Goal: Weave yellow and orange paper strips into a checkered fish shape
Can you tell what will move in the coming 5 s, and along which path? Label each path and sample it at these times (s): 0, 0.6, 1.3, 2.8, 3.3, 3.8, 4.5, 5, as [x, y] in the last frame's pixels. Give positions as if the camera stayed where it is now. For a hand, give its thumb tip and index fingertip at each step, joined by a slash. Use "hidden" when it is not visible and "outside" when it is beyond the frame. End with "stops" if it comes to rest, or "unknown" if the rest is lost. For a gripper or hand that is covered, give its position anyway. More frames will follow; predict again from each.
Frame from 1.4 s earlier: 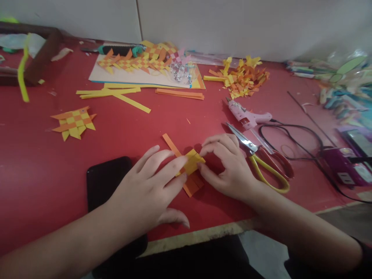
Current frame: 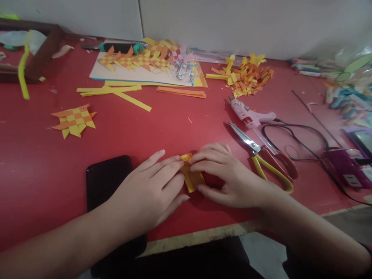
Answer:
left hand: [187, 191]/[185, 175] [190, 193]/[186, 182] [189, 196]/[187, 181] [191, 197]/[189, 165] [190, 196]/[189, 169] [190, 198]/[187, 168] [190, 198]/[189, 168] [192, 204]/[187, 167]
right hand: [200, 181]/[191, 174] [196, 174]/[188, 172] [197, 177]/[191, 175] [202, 163]/[193, 166] [193, 184]/[193, 168] [200, 167]/[189, 162] stops

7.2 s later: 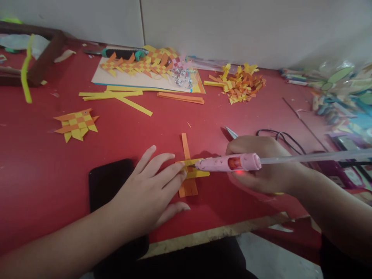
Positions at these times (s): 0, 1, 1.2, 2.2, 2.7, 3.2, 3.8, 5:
pink hot glue gun: hidden [230, 174] [230, 174] [271, 137] [252, 128] [254, 134] stops

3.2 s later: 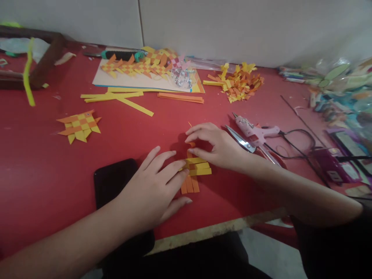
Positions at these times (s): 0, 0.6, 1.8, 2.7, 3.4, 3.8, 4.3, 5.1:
left hand: [191, 196]/[188, 171] [191, 196]/[185, 172] [191, 194]/[190, 164] [194, 199]/[191, 162] [196, 200]/[193, 163] [196, 200]/[194, 161] [195, 198]/[190, 165] [196, 202]/[192, 170]
right hand: [190, 149]/[187, 144] [198, 171]/[192, 172] [201, 182]/[193, 180] [202, 186]/[195, 185] [200, 197]/[194, 186] [200, 193]/[195, 186] [203, 188]/[197, 183] [207, 184]/[195, 169]

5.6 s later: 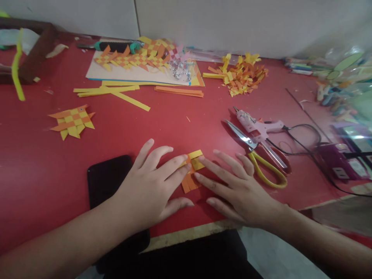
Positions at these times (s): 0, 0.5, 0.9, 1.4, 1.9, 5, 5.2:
yellow and orange paper weave with loose strip ends: [191, 169] [188, 161] [189, 162] [175, 148] [163, 140] [176, 162] [176, 162]
pink hot glue gun: [255, 126] [255, 126] [255, 126] [255, 126] [255, 126] [216, 153] [217, 153]
left hand: [193, 196]/[189, 165] [196, 205]/[186, 158] [197, 207]/[187, 158] [195, 196]/[169, 144] [178, 181]/[160, 140] [170, 168]/[169, 160] [170, 169]/[169, 160]
right hand: [208, 196]/[194, 177] [207, 206]/[195, 177] [208, 190]/[196, 168] [209, 203]/[198, 182] [201, 186]/[196, 152] [222, 157]/[226, 159] [223, 157]/[227, 160]

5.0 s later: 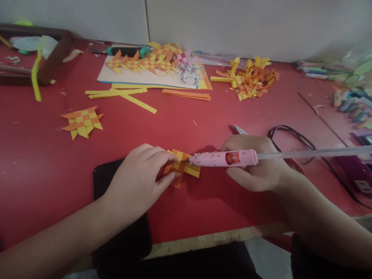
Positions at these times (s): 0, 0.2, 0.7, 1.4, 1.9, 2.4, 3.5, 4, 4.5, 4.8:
yellow and orange paper weave with loose strip ends: [181, 166] [181, 166] [182, 166] [184, 156] [189, 169] [189, 166] [197, 177] [198, 171] [199, 175] [197, 172]
pink hot glue gun: [224, 159] [224, 159] [227, 160] [220, 137] [216, 129] stops
left hand: [175, 172]/[174, 164] [175, 172]/[174, 163] [177, 171]/[176, 165] [176, 162]/[170, 141] [188, 174]/[186, 154] [175, 164]/[183, 147] [194, 179]/[195, 179] [195, 177]/[192, 184] [199, 180]/[193, 187] [200, 177]/[195, 182]
right hand: [231, 163]/[235, 166] [231, 163]/[236, 166] [234, 164]/[237, 166] [240, 141]/[225, 129] [210, 169]/[205, 150] [207, 161]/[204, 147] [210, 164]/[211, 142] [199, 194]/[206, 137] [207, 174]/[213, 140] [208, 173]/[216, 140]

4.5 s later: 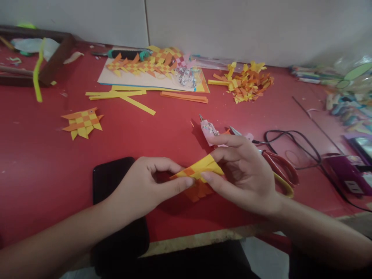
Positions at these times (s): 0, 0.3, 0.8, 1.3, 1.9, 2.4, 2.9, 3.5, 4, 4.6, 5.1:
yellow and orange paper weave with loose strip ends: [195, 174] [193, 172] [191, 172] [189, 172] [184, 164] [184, 156] [187, 148] [192, 164] [187, 167] [190, 157] [191, 164]
left hand: [195, 180]/[189, 187] [196, 177]/[192, 181] [192, 176]/[185, 185] [194, 177]/[189, 181] [189, 165]/[184, 172] [182, 155]/[178, 162] [176, 160]/[184, 160] [182, 168]/[182, 142] [183, 161]/[181, 148] [177, 156]/[174, 143] [185, 162]/[181, 152]
right hand: [203, 173]/[209, 142] [203, 172]/[210, 142] [204, 171]/[210, 145] [202, 173]/[208, 143] [193, 185]/[193, 142] [206, 162]/[206, 137] [240, 125]/[259, 94] [200, 162]/[200, 148] [201, 158]/[201, 156] [204, 153]/[206, 152] [201, 163]/[208, 168]

